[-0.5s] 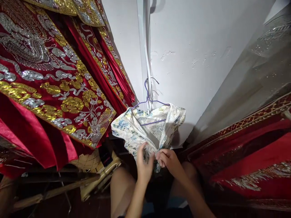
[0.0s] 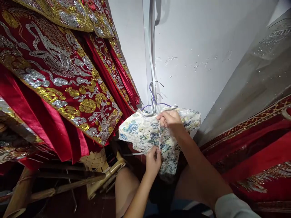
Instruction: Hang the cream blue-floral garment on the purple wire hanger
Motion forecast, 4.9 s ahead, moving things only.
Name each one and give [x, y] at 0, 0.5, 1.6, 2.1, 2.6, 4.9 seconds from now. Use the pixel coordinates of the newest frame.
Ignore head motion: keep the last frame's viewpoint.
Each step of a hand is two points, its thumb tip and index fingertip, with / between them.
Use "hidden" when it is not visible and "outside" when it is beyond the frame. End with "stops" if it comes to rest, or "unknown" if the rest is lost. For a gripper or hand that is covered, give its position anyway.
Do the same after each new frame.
cream blue-floral garment: [159, 136] [158, 138] [161, 144] [160, 158] [157, 150] [148, 169]
purple wire hanger: [155, 107] [155, 107] [155, 107] [155, 107] [155, 107] [124, 137]
left hand: [161, 149]/[161, 155] [155, 120]/[156, 113] [141, 135]/[142, 134] [166, 140]/[166, 131] [139, 151]/[136, 151] [133, 120]/[134, 120]
right hand: [160, 115]/[158, 120] [163, 118]/[160, 123] [171, 142]/[170, 150] [160, 151]/[156, 149] [169, 117]/[164, 111] [168, 150]/[158, 142]

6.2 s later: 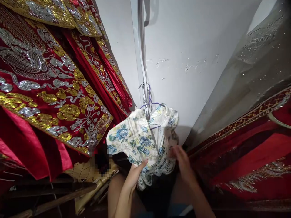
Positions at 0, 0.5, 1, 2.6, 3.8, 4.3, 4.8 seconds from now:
cream blue-floral garment: [145, 144] [140, 139] [156, 134] [158, 132] [154, 163] [151, 156] [150, 162]
left hand: [148, 159]/[147, 154] [133, 156]/[125, 152] [151, 157]/[153, 159] [132, 136]/[131, 131] [153, 144]/[150, 134] [136, 177]/[129, 177] [139, 168]/[146, 167]
right hand: [174, 146]/[174, 150] [155, 156]/[158, 165] [152, 144]/[153, 148] [158, 144]/[162, 152] [154, 147]/[156, 147] [159, 123]/[165, 123] [158, 124]/[162, 128]

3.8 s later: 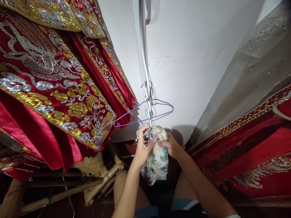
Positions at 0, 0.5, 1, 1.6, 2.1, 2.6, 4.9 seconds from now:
cream blue-floral garment: [157, 157] [154, 152] [153, 157] [168, 156] [163, 153] [156, 150] hidden
purple wire hanger: [146, 111] [146, 111] [146, 111] [146, 111] [146, 111] [163, 112] hidden
left hand: [156, 140]/[153, 131] [140, 171]/[134, 171] [143, 162]/[150, 162] [169, 180]/[168, 178] [141, 165]/[145, 157] [136, 124]/[138, 124] unknown
right hand: [157, 143]/[159, 143] [161, 120]/[167, 120] [161, 121]/[165, 125] [166, 127]/[175, 129] [172, 123]/[181, 127] [169, 125]/[176, 130] [176, 178]/[159, 168]

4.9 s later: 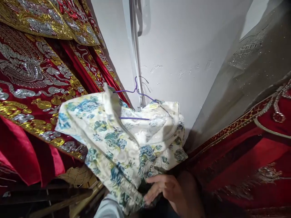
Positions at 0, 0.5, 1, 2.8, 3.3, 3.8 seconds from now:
cream blue-floral garment: hidden [140, 154] [137, 149] [140, 141] [148, 145] [152, 170]
right hand: [164, 192]/[148, 180] [163, 164]/[159, 170] [146, 163]/[149, 173] [148, 139]/[150, 147] [149, 156]/[151, 163] unknown

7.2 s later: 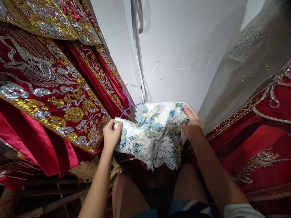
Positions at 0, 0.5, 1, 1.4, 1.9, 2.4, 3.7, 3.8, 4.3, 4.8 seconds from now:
cream blue-floral garment: [154, 133] [121, 174] [151, 138] [153, 140] [140, 142] [136, 142] [150, 133] [147, 134] [148, 133] [153, 134]
purple wire hanger: [130, 110] [143, 108] [157, 106] [147, 112] stops
right hand: [182, 111]/[179, 107] [164, 133]/[160, 130] [199, 112]/[195, 114] [188, 134]/[192, 133] [154, 155]/[155, 161] [150, 150]/[153, 154] [152, 112]/[148, 117] [151, 115]/[147, 120] [151, 125]/[150, 131] [157, 143]/[158, 150]

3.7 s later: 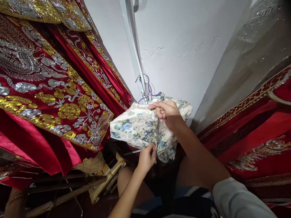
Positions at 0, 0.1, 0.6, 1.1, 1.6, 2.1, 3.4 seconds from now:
cream blue-floral garment: [152, 127] [149, 128] [150, 127] [155, 127] [168, 135] [168, 153] [150, 140]
purple wire hanger: [150, 99] [150, 99] [150, 99] [150, 99] [150, 99] [150, 99] [156, 107]
left hand: [156, 149]/[156, 152] [155, 147]/[156, 147] [143, 109]/[144, 112] [126, 129]/[126, 135] [149, 129]/[151, 132] [163, 146]/[163, 135] [127, 115]/[131, 112]
right hand: [153, 104]/[149, 110] [152, 108]/[149, 113] [152, 118]/[152, 125] [160, 136]/[161, 143] [171, 143]/[175, 151] [165, 146]/[166, 147] [169, 123]/[169, 125]

